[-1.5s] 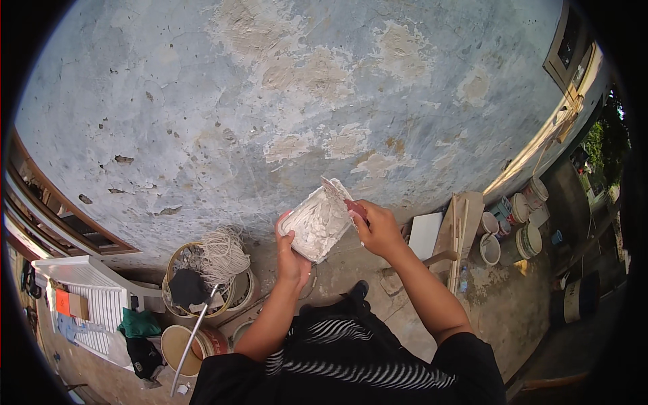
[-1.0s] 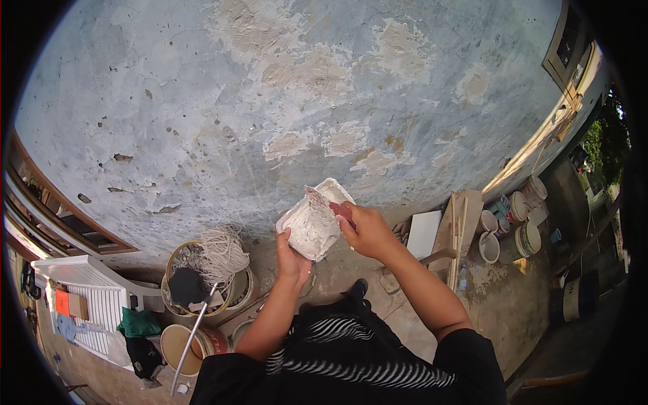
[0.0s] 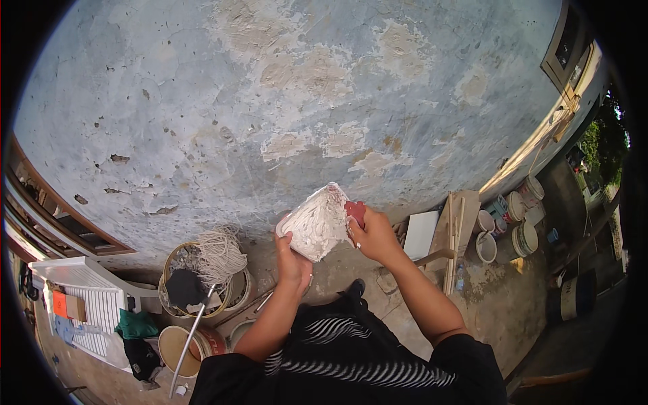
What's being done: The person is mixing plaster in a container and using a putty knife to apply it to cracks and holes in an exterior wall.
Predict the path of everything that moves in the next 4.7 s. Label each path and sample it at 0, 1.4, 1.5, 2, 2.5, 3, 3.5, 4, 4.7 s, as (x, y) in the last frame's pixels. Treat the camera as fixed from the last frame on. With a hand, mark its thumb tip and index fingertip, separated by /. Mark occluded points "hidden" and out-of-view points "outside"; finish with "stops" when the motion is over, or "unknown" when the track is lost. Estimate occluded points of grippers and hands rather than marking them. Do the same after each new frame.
white rectangular plaster container: (315, 223) (304, 206) (308, 206) (301, 203) (315, 222) (321, 237) (417, 259) (477, 277) (450, 260)
red-handled putty knife: (347, 210) (356, 177) (347, 176) (334, 213) (338, 227) (325, 254) (435, 263) (504, 269) (476, 278)
left hand: (290, 233)/(292, 215) (288, 232)/(274, 208) (290, 233)/(276, 208) (282, 227)/(269, 207) (290, 232)/(291, 222) (287, 241)/(308, 234) (393, 251)/(404, 250) (468, 265)/(468, 265) (436, 258)/(439, 254)
right hand: (351, 220)/(352, 215) (358, 186)/(359, 182) (352, 190)/(354, 183) (335, 221)/(336, 218) (339, 230)/(335, 229) (340, 260)/(334, 251) (440, 270)/(437, 263) (505, 275)/(503, 271) (486, 284)/(483, 276)

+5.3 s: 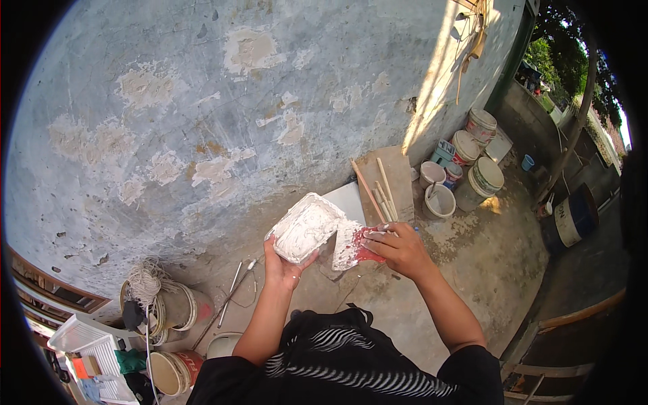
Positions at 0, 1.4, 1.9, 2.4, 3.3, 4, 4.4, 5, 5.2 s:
white rectangular plaster container: (305, 229) (203, 242) (186, 247) (180, 250) (206, 237) (207, 242) stops
red-handled putty knife: (357, 245) (321, 213) (301, 219) (291, 189) (292, 195) (293, 195) (297, 199) (293, 193) (300, 191)
left hand: (273, 233)/(291, 225) (179, 252)/(194, 238) (163, 257)/(175, 248) (161, 260)/(170, 254) (187, 250)/(194, 243) (187, 257)/(193, 249) stops
right hand: (379, 250)/(367, 243) (327, 217)/(327, 213) (309, 219)/(307, 216) (298, 185)/(296, 186) (294, 190)/(295, 192) (295, 188)/(297, 190) (298, 192)/(299, 194) (295, 188)/(297, 189) (302, 189)/(304, 188)

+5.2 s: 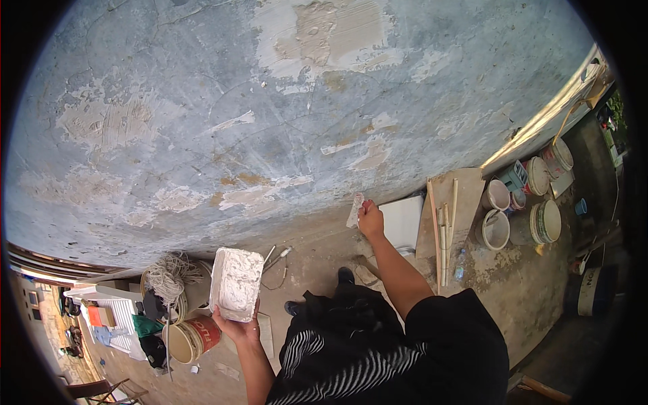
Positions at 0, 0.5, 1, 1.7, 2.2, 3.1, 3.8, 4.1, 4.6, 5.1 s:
white rectangular plaster container: (237, 283) (241, 278) (239, 284) (240, 283) (243, 279) (240, 284) (244, 282) (247, 280) (252, 277) (255, 280)
red-handled putty knife: (358, 211) (353, 210) (370, 216) (360, 220) (353, 211) (356, 215) (352, 207) stops
right hand: (362, 210)/(365, 207) (356, 204)/(360, 202) (373, 214)/(376, 212) (363, 222)/(365, 218) (352, 212)/(353, 208) (364, 213)/(364, 207) (362, 208)/(358, 206) (359, 209)/(357, 206) (355, 209)/(352, 211) (353, 205)/(350, 207)

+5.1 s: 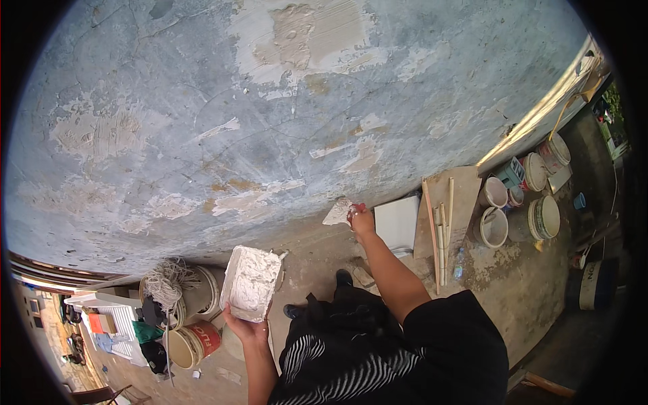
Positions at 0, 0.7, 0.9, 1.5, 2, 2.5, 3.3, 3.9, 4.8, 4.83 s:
white rectangular plaster container: (250, 283) (248, 285) (249, 285) (242, 290) (253, 280) (244, 288) (239, 286) (244, 284) (238, 291) (238, 291)

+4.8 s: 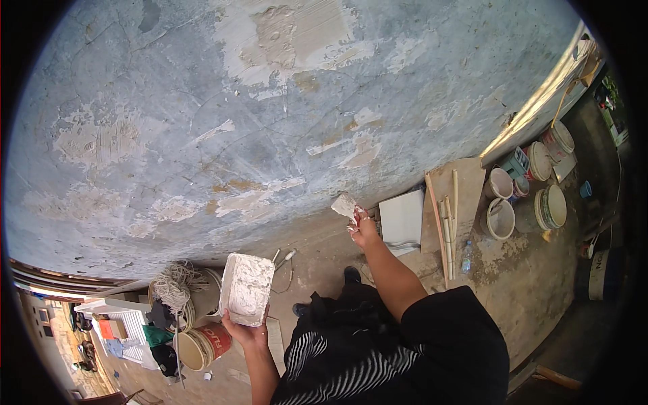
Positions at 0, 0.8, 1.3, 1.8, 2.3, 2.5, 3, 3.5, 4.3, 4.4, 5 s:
white rectangular plaster container: (246, 290) (250, 288) (250, 286) (245, 288) (249, 282) (249, 283) (249, 285) (249, 287) (259, 276) (259, 277) (256, 281)
red-handled putty knife: (350, 210) (355, 213) (356, 205) (356, 210) (350, 209) (353, 224) (348, 210) stops

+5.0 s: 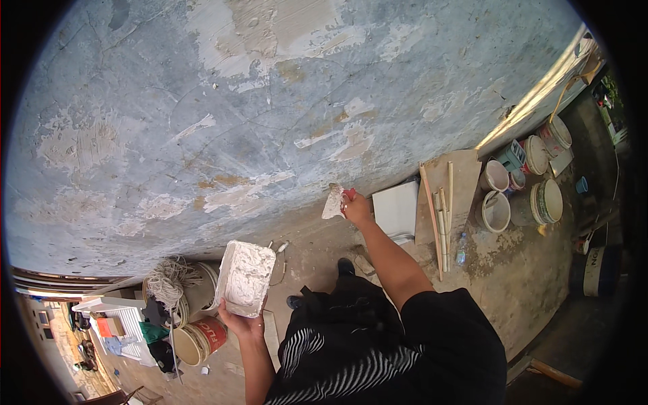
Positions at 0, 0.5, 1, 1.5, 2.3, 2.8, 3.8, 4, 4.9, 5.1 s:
white rectangular plaster container: (245, 278) (245, 279) (237, 288) (249, 266) (232, 283) (225, 274) (227, 273) (225, 272) (267, 238) (270, 235)
red-handled putty knife: (338, 201) (311, 216) (328, 214) (314, 223) (350, 201) (339, 218) (236, 281) (242, 280) (314, 239) (340, 224)
left hand: (220, 299)/(229, 280) (220, 299)/(229, 280) (215, 310)/(222, 290) (220, 288)/(231, 267) (201, 297)/(215, 280) (196, 286)/(211, 269) (202, 278)/(211, 263) (201, 278)/(209, 262) (233, 244)/(256, 231) (235, 244)/(257, 230)
right hand: (342, 197)/(343, 199) (320, 207)/(318, 210) (335, 206)/(332, 208) (320, 220)/(316, 217) (352, 195)/(355, 197) (345, 219)/(342, 217) (238, 288)/(235, 279) (245, 283)/(242, 272) (323, 244)/(318, 231) (349, 228)/(347, 218)

